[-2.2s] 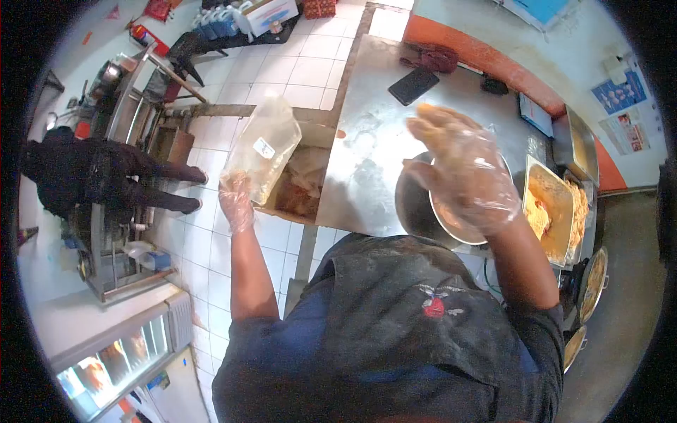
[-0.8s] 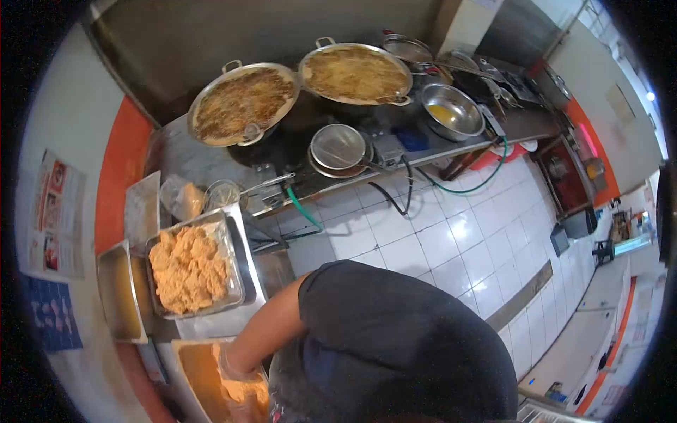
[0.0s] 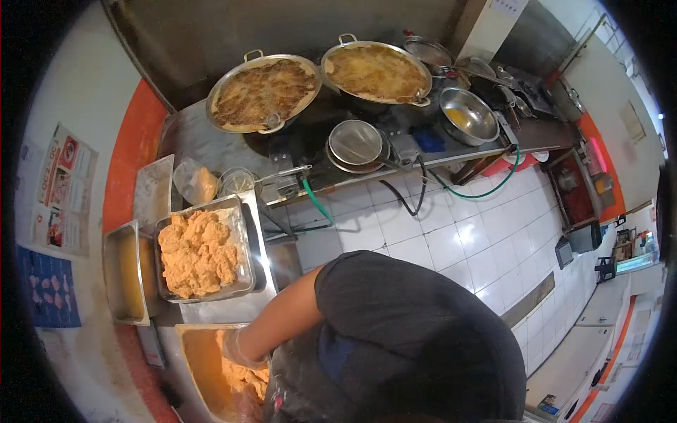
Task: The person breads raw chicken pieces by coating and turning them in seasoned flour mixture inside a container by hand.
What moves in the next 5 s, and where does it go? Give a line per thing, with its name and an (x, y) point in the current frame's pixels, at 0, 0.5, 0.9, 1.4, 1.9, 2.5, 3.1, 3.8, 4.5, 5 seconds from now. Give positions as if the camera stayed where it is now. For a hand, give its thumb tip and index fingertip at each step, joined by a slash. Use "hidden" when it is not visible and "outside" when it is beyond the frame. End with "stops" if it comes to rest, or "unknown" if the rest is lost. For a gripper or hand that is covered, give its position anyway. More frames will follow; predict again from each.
left hand: (253, 379)/(228, 375) (250, 389)/(227, 385) (251, 385)/(235, 383) (259, 378)/(235, 385) (244, 393)/(226, 409) (259, 385)/(251, 382) (250, 380)/(241, 384) (241, 384)/(252, 389) (268, 379)/(260, 379) (246, 390)/(238, 389)
right hand: (256, 356)/(245, 352) (257, 357)/(247, 353) (242, 358)/(228, 352) (246, 377)/(213, 345) (243, 368)/(216, 350) (252, 387)/(242, 380) (233, 379)/(227, 357) (232, 379)/(220, 359) (257, 374)/(242, 352) (243, 366)/(230, 351)

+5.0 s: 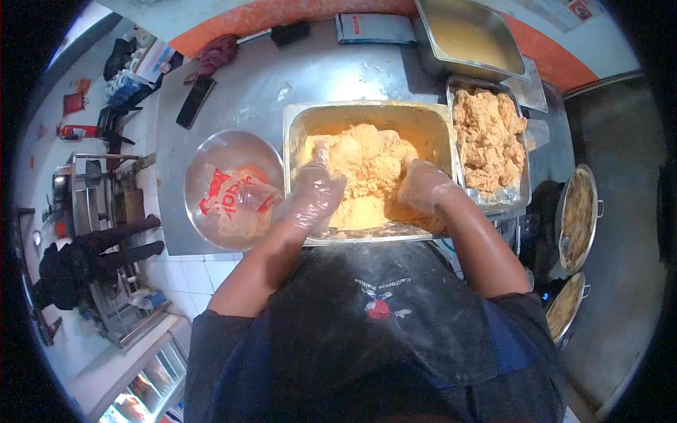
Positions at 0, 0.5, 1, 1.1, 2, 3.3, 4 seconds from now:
left hand: (347, 181)/(337, 159) (361, 211)/(349, 168) (362, 161)/(339, 143) (363, 170)/(345, 159) (354, 192)/(329, 171) (370, 166)/(353, 162) (372, 178)/(361, 156)
right hand: (400, 200)/(406, 174) (369, 224)/(369, 192) (363, 147)/(373, 134) (359, 175)/(368, 152) (380, 192)/(400, 173) (368, 194)/(380, 155) (380, 206)/(387, 165)

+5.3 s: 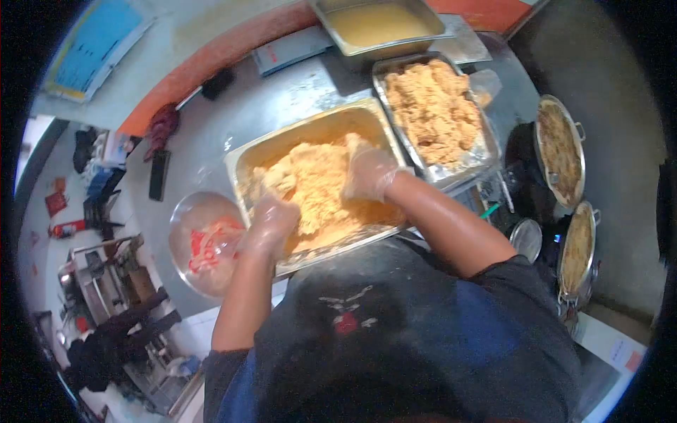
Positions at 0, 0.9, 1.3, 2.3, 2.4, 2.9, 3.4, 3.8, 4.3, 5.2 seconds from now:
bunch of floured chicken pieces: hidden hidden hidden (339, 161) (325, 167) (311, 189) (299, 207) (304, 212) (318, 206) (377, 184)
left hand: (299, 205)/(272, 178) (327, 205)/(300, 170) (295, 186)/(271, 158) (299, 201)/(294, 188) (297, 191)/(291, 174) (285, 208)/(284, 183) (270, 213)/(276, 187) (284, 218)/(288, 191) (273, 205)/(274, 190) (284, 222)/(250, 183)
right hand: (347, 193)/(361, 165) (327, 233)/(326, 192) (346, 174)/(338, 142) (367, 172)/(361, 166) (363, 168)/(360, 162) (349, 162)/(355, 159) (334, 204)/(333, 182) (322, 224)/(310, 184) (356, 201)/(357, 193) (398, 174)/(395, 158)

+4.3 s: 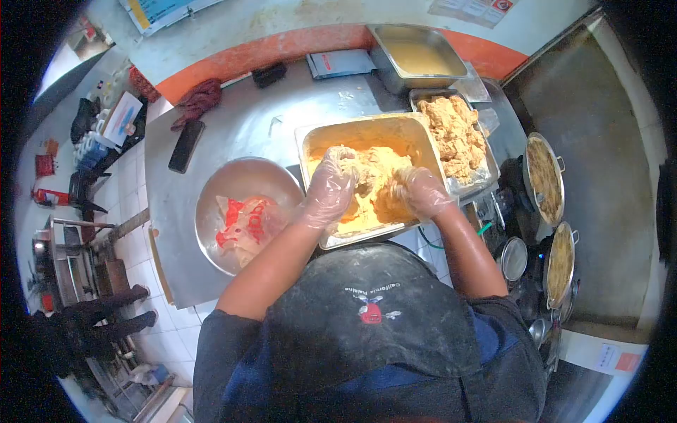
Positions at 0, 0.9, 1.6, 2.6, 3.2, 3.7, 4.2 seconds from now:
bunch of floured chicken pieces: (385, 182) (424, 176) (408, 63) (426, 51) (327, 179) stops
left hand: (354, 171)/(355, 159) (358, 190)/(337, 148) (358, 196)/(351, 173) (379, 217)/(361, 189) (362, 217)/(361, 203) (374, 197)/(365, 167) (391, 179)/(378, 149)
right hand: (403, 190)/(402, 185) (437, 172)/(435, 160) (411, 56)/(414, 52) (432, 47)/(432, 49) (368, 163)/(370, 156) (400, 173)/(395, 159) (397, 166)/(387, 151)

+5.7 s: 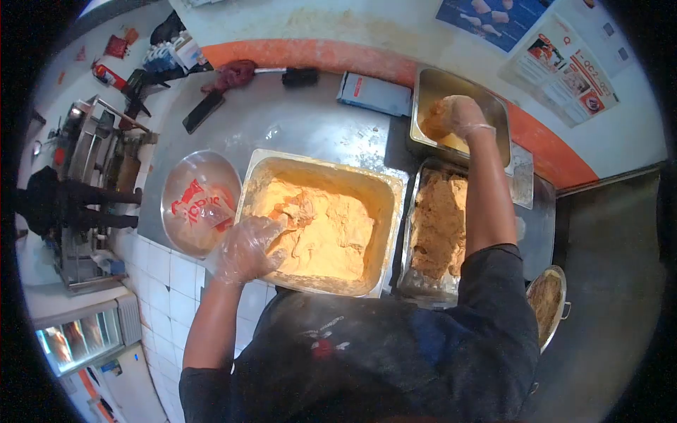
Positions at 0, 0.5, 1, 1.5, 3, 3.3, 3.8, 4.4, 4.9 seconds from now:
bunch of floured chicken pieces: (436, 118) (375, 137) (335, 206) hidden hidden hidden hidden hidden hidden
bunch of floured chicken pieces: hidden hidden hidden hidden (345, 230) (374, 219) (441, 124) (442, 116) (401, 135)
left hand: (279, 254)/(280, 229) (267, 239)/(260, 203) (293, 254)/(301, 242) (300, 245)/(311, 239) (267, 243)/(272, 211) (273, 248)/(276, 223) (277, 243)/(280, 215) (282, 240)/(280, 212) (268, 237)/(265, 204)
right hand: (442, 118)/(444, 114) (390, 147)/(380, 138) (331, 214)/(340, 212) (354, 214)/(359, 205) (346, 247)/(357, 241) (384, 229)/(389, 224) (446, 122)/(452, 118) (452, 111)/(459, 110) (413, 130)/(410, 126)

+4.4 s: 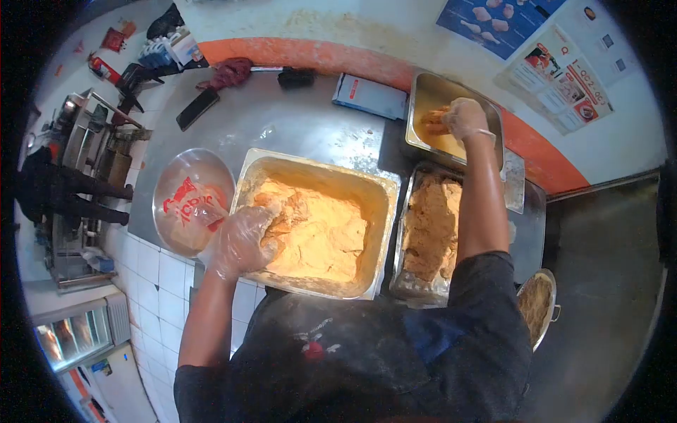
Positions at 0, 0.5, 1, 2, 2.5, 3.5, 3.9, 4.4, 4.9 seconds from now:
bunch of floured chicken pieces: (437, 121) (399, 139) (298, 197) stops
bunch of floured chicken pieces: hidden hidden hidden hidden (312, 224) (351, 247) (439, 133) (437, 131) (440, 123)
left hand: (276, 242)/(274, 213) (262, 238)/(260, 204) (282, 253)/(292, 243) (294, 250)/(302, 240) (291, 225)/(301, 202) (261, 244)/(265, 206) (266, 250)/(267, 221) (271, 247)/(270, 219) (265, 246)/(266, 218)
right hand: (448, 115)/(454, 115) (411, 134)/(409, 130) (344, 236)/(353, 229) (336, 226)/(341, 218) (332, 227)/(336, 211) (347, 248)/(363, 246) (455, 143)/(458, 133) (439, 128)/(443, 127) (449, 118)/(453, 117)

